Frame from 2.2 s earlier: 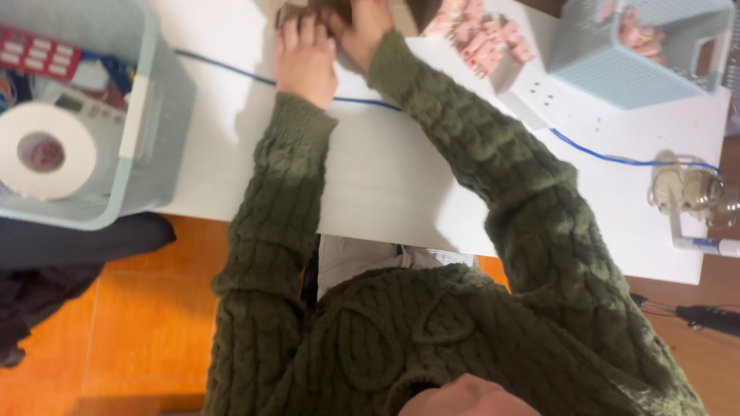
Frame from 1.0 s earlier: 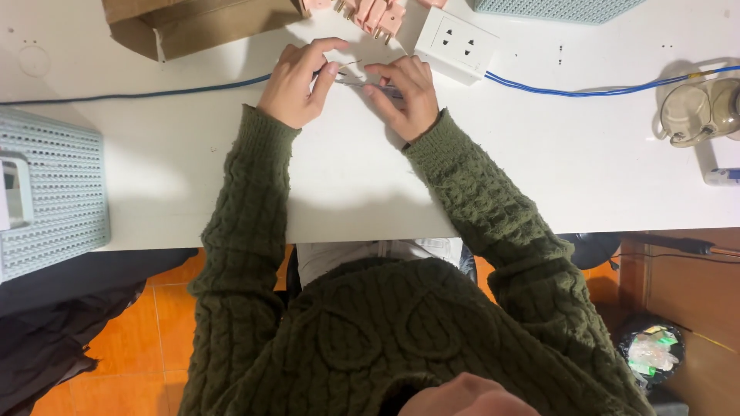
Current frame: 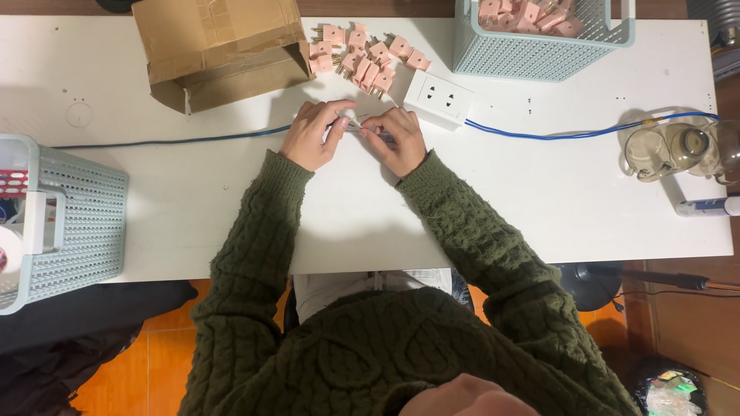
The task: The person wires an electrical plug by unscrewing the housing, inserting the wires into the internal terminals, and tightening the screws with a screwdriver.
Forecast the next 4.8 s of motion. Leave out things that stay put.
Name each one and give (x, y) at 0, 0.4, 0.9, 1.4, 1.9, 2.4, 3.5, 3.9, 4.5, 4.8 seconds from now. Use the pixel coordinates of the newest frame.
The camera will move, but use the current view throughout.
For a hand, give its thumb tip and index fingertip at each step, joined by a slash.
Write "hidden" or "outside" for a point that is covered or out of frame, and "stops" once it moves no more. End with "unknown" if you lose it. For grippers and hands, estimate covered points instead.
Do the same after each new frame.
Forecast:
left hand: (348, 119)/(357, 105) (346, 119)/(354, 106) (346, 120)/(355, 109) (345, 121)/(354, 110) (347, 123)/(354, 111) (346, 122)/(354, 111) (348, 124)/(355, 111) (345, 123)/(355, 112) (342, 124)/(353, 109) (310, 113)/(317, 98)
right hand: (361, 130)/(364, 126) (359, 129)/(364, 128) (357, 129)/(362, 127) (359, 130)/(362, 128) (358, 130)/(364, 132) (358, 130)/(365, 130) (362, 129)/(366, 133) (360, 129)/(365, 134) (365, 123)/(366, 125) (385, 122)/(383, 117)

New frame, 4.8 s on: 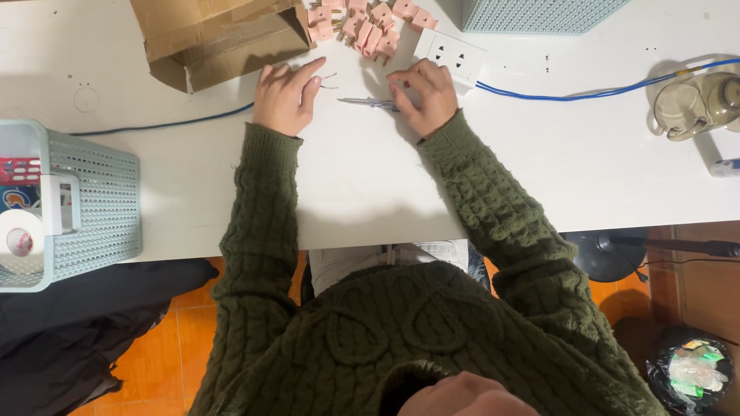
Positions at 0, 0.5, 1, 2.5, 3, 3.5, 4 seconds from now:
clear-handled screwdriver: (382, 104) (407, 72) (409, 50) (440, 54) (411, 77) (390, 88) (383, 96)
pink plug body with prongs: hidden hidden (348, 45) (375, 84) (375, 93) (379, 107) (378, 116)
left hand: (314, 78)/(321, 63) (329, 62)/(332, 38) (356, 59)/(356, 44) (378, 98)/(379, 74) (377, 103)/(385, 78) (382, 117)/(385, 88) (389, 128)/(377, 113)
right hand: (393, 84)/(391, 79) (404, 69)/(405, 71) (410, 60)/(414, 58) (455, 58)/(468, 36) (420, 89)/(423, 66) (401, 94)/(390, 71) (382, 104)/(382, 80)

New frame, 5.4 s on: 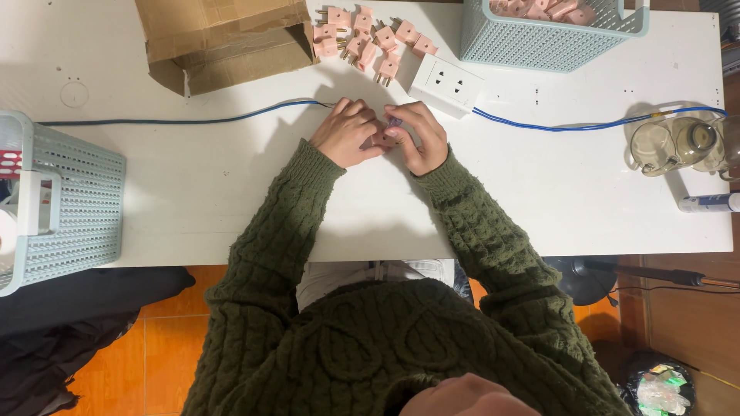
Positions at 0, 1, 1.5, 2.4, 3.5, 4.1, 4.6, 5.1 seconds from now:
right hand: (389, 129)/(387, 108) (388, 127)/(384, 105) (393, 123)/(389, 99) (397, 121)/(395, 95) (388, 123)/(388, 102) (392, 121)/(390, 101) (402, 118)/(394, 95) (396, 120)/(393, 97)

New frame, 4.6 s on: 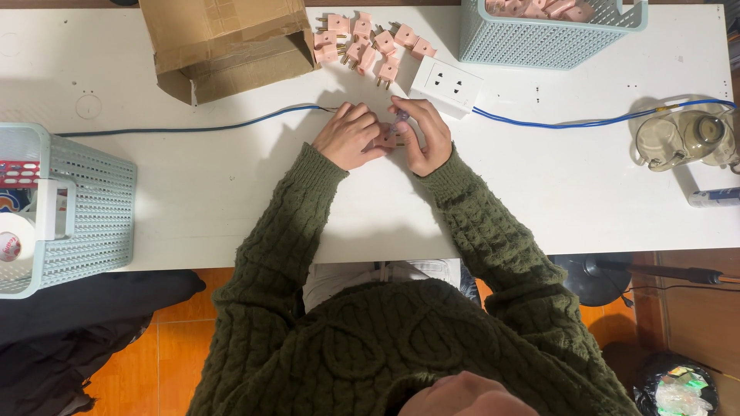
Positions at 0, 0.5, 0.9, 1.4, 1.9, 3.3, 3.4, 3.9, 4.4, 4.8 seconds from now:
clear-handled screwdriver: (398, 120) (396, 120) (396, 121) (401, 117) (443, 103) (403, 153) (400, 147) (418, 139) (402, 152) (412, 144)
pink plug body with prongs: (386, 139) (386, 138) (386, 139) (390, 138) (388, 143) (342, 99) (341, 97) (383, 129) (379, 148) (375, 155)
left hand: (385, 151)/(375, 136) (387, 152)/(375, 138) (388, 150)/(375, 138) (387, 148)/(376, 140) (380, 128)/(391, 120) (323, 91)/(323, 78) (321, 88)/(322, 78) (375, 112)/(380, 107) (369, 107)/(372, 102) (362, 106)/(368, 101)
right hand: (401, 120)/(392, 98) (395, 123)/(392, 100) (394, 122)/(391, 100) (397, 119)/(397, 97) (453, 98)/(460, 72) (385, 145)/(376, 142) (383, 138)/(374, 134) (384, 146)/(391, 109) (379, 156)/(382, 142) (384, 146)/(386, 129)

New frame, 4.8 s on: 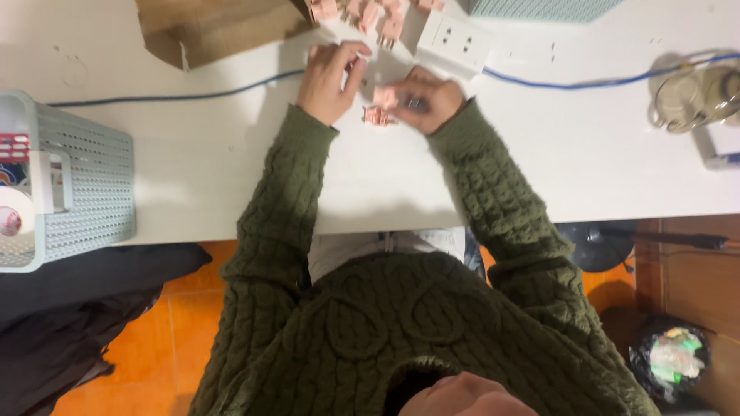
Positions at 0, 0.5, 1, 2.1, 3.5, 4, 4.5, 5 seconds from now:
clear-handled screwdriver: (416, 104) (430, 74) hidden (401, 99) (395, 96) (398, 92) (412, 83) (448, 65)
pink plug cover: (385, 97) hidden hidden hidden hidden hidden hidden (403, 88)
left hand: (360, 62)/(367, 56) (383, 134)/(380, 114) (386, 128)/(378, 119) (389, 130)/(371, 121) (383, 123)/(369, 118) (384, 125)/(375, 119) (382, 125)/(368, 121) (376, 90)/(372, 84)
right hand: (385, 107)/(387, 88) (408, 85)/(415, 64) unknown

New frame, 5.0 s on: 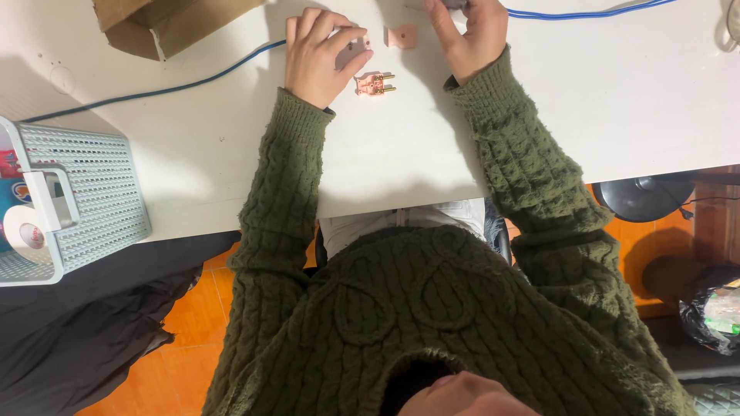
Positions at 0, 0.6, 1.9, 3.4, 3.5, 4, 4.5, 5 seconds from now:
blue cable with stripped ends: (173, 89) (173, 89) (161, 111) (161, 107) (163, 108) (168, 110) (172, 117) (166, 124)
clear-handled screwdriver: (445, 5) (420, 22) (406, 19) stops
left hand: (369, 47)/(363, 40) (373, 65)/(360, 31) (345, 57)/(342, 68) (362, 89)/(344, 72) (362, 90)/(345, 73) (365, 89)/(347, 76) (368, 100)/(350, 79) (371, 77)/(350, 75)
right hand: outside (429, 23)/(419, 11) (365, 52)/(358, 42) (367, 94)/(375, 65) (368, 95)/(374, 63) (377, 73)/(385, 62) (381, 85)/(383, 74) (373, 79)/(378, 72)

